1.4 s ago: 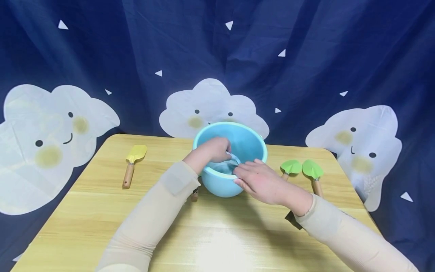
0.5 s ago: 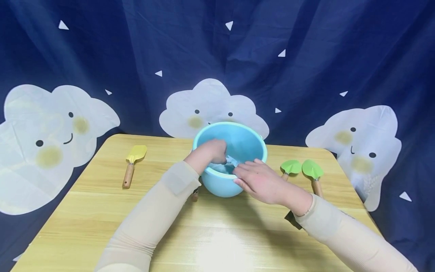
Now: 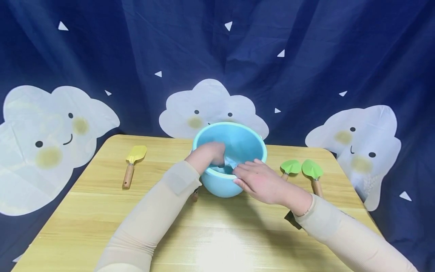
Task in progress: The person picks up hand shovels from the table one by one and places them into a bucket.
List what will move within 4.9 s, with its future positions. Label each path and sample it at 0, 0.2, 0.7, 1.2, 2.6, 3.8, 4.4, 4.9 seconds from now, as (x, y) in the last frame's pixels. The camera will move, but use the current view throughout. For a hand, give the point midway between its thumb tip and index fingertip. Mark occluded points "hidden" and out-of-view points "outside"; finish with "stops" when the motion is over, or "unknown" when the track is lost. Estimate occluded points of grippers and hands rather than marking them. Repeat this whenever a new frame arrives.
left hand: (221, 162) (220, 163) (221, 163) (223, 164) (231, 140) (191, 129) (167, 132) (151, 141)

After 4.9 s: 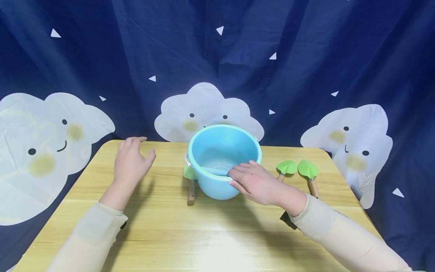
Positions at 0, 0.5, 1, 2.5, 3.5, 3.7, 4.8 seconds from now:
yellow shovel with wooden handle: (127, 165) (127, 165) (127, 165) (128, 169) (128, 169) (128, 168) (137, 168)
left hand: (146, 145) (132, 151) (124, 160) (125, 181) (122, 178) (123, 176) (132, 171)

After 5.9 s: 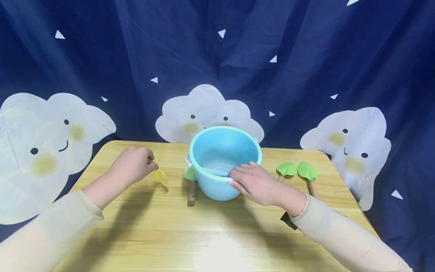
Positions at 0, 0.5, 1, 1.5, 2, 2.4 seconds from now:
yellow shovel with wooden handle: (155, 168) (158, 157) (162, 141) (167, 131) (172, 122) (184, 123)
left hand: (151, 164) (154, 152) (154, 136) (155, 126) (158, 118) (170, 119)

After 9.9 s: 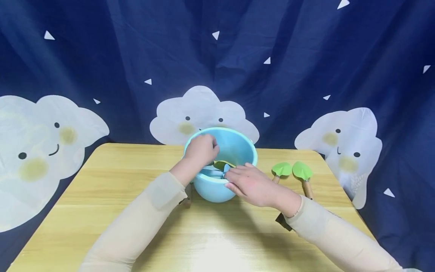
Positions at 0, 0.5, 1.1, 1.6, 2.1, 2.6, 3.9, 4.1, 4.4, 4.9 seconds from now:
pale green shovel with wooden handle: (188, 198) (188, 198) (188, 198) (188, 198) (188, 198) (188, 184) (183, 182) (181, 182) (178, 181) (171, 176)
left hand: (214, 149) (199, 136) (173, 141) (174, 158) (181, 181) (184, 191) (179, 193) (177, 191) (173, 189) (164, 178)

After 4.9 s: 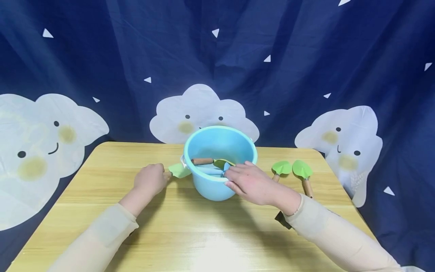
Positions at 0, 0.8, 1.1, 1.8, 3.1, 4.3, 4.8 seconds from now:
pale green shovel with wooden handle: (171, 174) (167, 169) (166, 167) (160, 158) (160, 132) (174, 120) (185, 125)
left hand: (164, 177) (161, 170) (160, 167) (153, 160) (153, 133) (162, 119) (174, 124)

